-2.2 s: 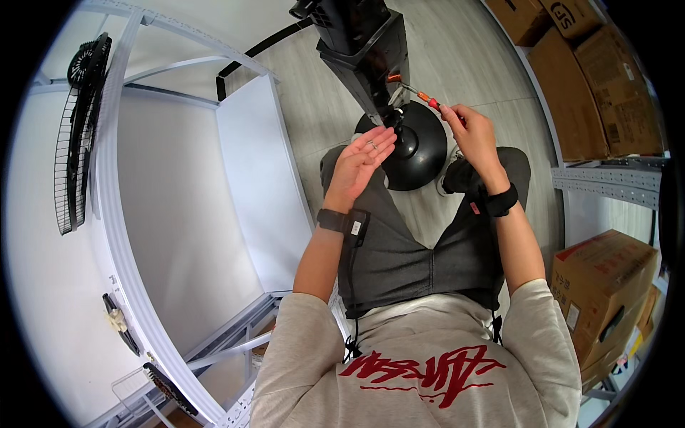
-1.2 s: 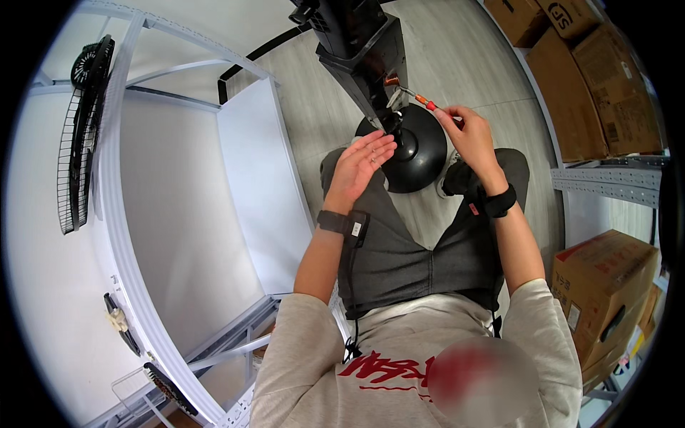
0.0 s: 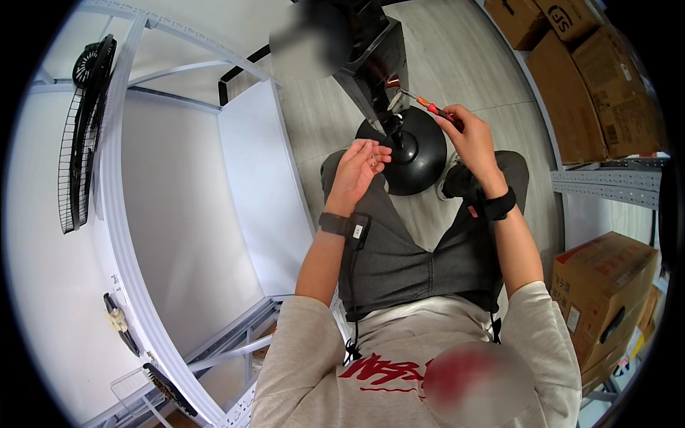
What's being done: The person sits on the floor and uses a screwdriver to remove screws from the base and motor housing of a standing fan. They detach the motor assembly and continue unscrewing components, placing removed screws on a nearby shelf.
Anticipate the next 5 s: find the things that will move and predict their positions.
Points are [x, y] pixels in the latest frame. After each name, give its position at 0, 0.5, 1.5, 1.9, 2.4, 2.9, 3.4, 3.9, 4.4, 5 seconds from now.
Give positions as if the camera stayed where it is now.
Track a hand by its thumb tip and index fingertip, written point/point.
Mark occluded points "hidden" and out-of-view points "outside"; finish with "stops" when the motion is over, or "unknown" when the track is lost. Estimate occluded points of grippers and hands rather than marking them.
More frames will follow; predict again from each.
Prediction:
red and black screwdriver: [432, 109] [441, 142] [423, 169] [425, 162] [423, 162] [419, 165] [419, 159] [414, 155] [408, 152] [409, 150]
left hand: [367, 142]/[378, 143] [375, 139]/[386, 141] [380, 138]/[386, 145] [384, 127]/[397, 131] [387, 129]/[398, 132] [393, 140]/[401, 140] [395, 136]/[401, 137] [389, 138]/[396, 136] [378, 140]/[383, 136] [376, 137]/[369, 117]
right hand: [439, 120]/[447, 115] [449, 156]/[456, 147] [431, 181]/[440, 173] [431, 175]/[440, 168] [429, 175]/[438, 166] [425, 176]/[434, 171] [423, 169]/[432, 165] [417, 165]/[425, 160] [412, 161]/[419, 155] [417, 154]/[420, 155]

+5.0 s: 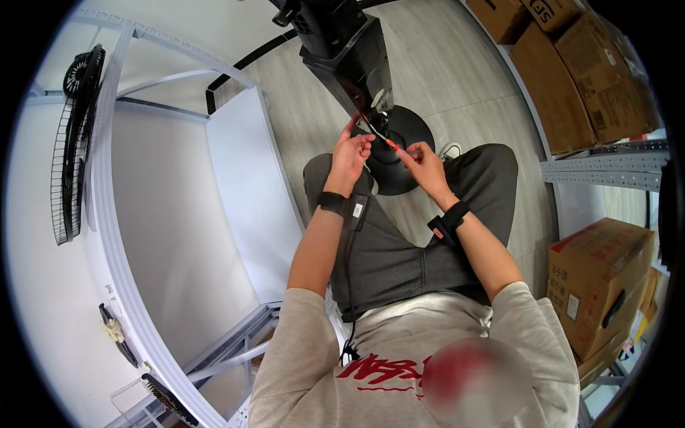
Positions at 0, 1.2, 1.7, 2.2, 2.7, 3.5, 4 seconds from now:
left hand: [363, 137]/[355, 118] [364, 138]/[357, 117] [365, 138]/[356, 118] [364, 137]/[357, 118] [364, 138]/[357, 117] [363, 139]/[361, 127] [367, 140]/[370, 136]

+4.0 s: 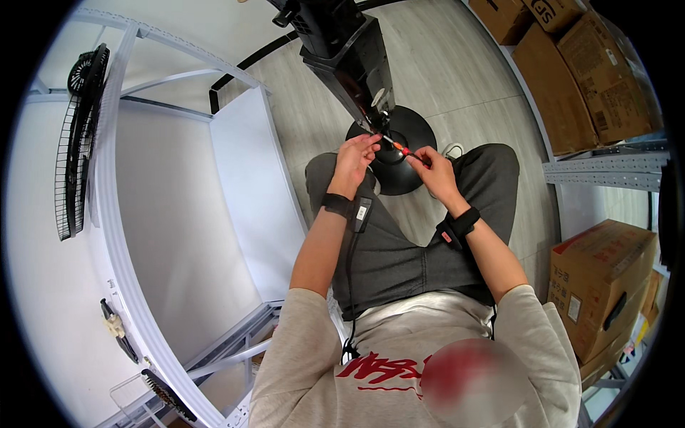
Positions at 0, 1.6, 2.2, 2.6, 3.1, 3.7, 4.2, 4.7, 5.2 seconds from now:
red and black screwdriver: [405, 151] [400, 159] [423, 136] [424, 127] [420, 120] [417, 119] [415, 121] [414, 120] [420, 124]
left hand: [369, 140]/[371, 135] [367, 133]/[373, 138] [365, 134]/[369, 134] [362, 134]/[356, 117] stops
right hand: [409, 159]/[417, 158] [404, 166]/[413, 161] [427, 144]/[436, 141] [428, 133]/[435, 130] [424, 126]/[430, 122] [421, 123]/[428, 123] stops

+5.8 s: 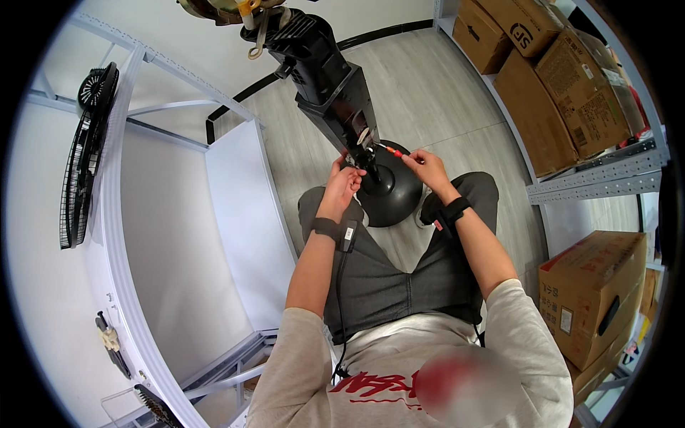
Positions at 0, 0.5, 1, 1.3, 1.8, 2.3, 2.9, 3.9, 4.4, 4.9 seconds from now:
red and black screwdriver: [398, 154] [398, 155] [398, 154] [397, 154] [398, 155] [404, 159] [380, 185] [183, 252] [205, 227] [305, 161]
left hand: [354, 169]/[346, 154] [354, 169]/[345, 154] [354, 169]/[344, 155] [355, 170]/[345, 154] [355, 169]/[346, 154] [353, 171]/[347, 155] [304, 172]/[306, 166] [119, 309]/[115, 313] [118, 316]/[115, 314] [209, 200]/[187, 188]
right hand: [403, 160]/[411, 161] [402, 161]/[410, 163] [404, 156]/[410, 160] [403, 157]/[409, 161] [403, 157]/[409, 158] [407, 166]/[415, 164] [387, 192]/[393, 189] [196, 255]/[199, 244] [217, 232]/[222, 221] [323, 177]/[324, 159]

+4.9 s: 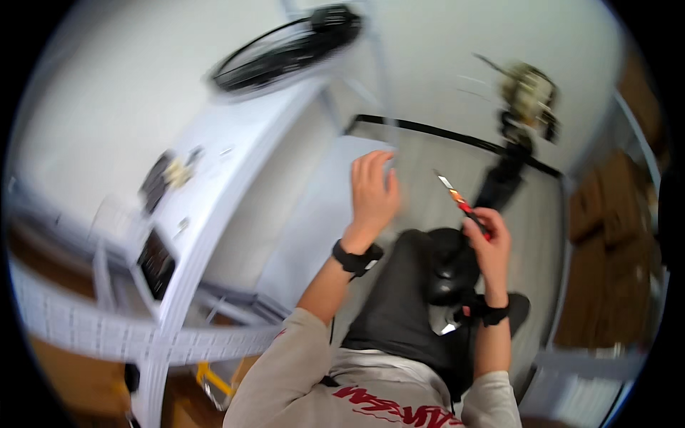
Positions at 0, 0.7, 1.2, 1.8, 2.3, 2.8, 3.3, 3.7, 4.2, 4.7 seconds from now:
red and black screwdriver: [463, 205] [522, 220] [523, 205] [518, 207] [518, 207] [518, 207] [518, 207] [518, 207] [522, 213] [532, 204]
left hand: [390, 174]/[388, 155] [514, 189]/[498, 163] stops
right hand: [467, 222]/[473, 213] [526, 241]/[532, 232] [530, 226]/[535, 215] [527, 225]/[532, 217] [524, 227]/[531, 222] [521, 228]/[530, 222] [521, 226]/[530, 221] [520, 225]/[530, 221] [526, 231]/[536, 227] [536, 222]/[544, 219]

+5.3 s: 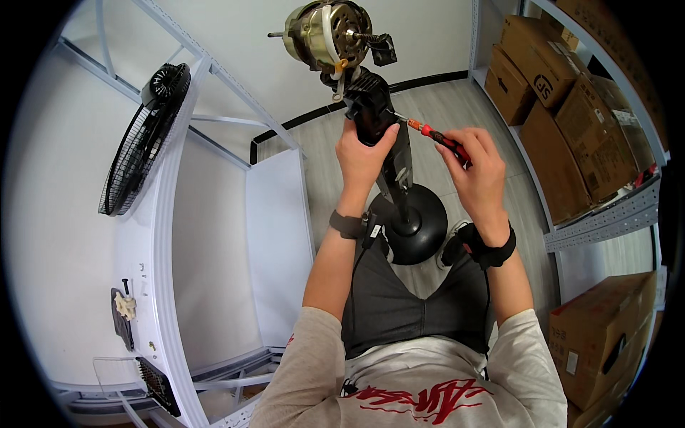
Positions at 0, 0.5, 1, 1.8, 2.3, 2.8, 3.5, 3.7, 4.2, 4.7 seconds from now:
red and black screwdriver: [426, 131] [427, 129] [427, 132] [426, 132] [426, 129] [426, 130] [425, 130] [426, 130] [434, 126] [421, 188]
left hand: [396, 128]/[370, 115] [394, 126]/[370, 117] [394, 127]/[370, 116] [394, 126]/[369, 115] [393, 126]/[369, 117] [394, 126]/[369, 117] [395, 126]/[369, 115] [395, 126]/[369, 116] [396, 174]/[359, 143] [398, 166]/[371, 150]
right hand: [444, 147]/[450, 135] [443, 145]/[449, 135] [443, 148]/[449, 138] [440, 146]/[447, 137] [440, 144]/[449, 134] [438, 145]/[449, 135] [439, 144]/[448, 133] [440, 145]/[448, 133] [452, 145]/[457, 133] [434, 201]/[439, 190]

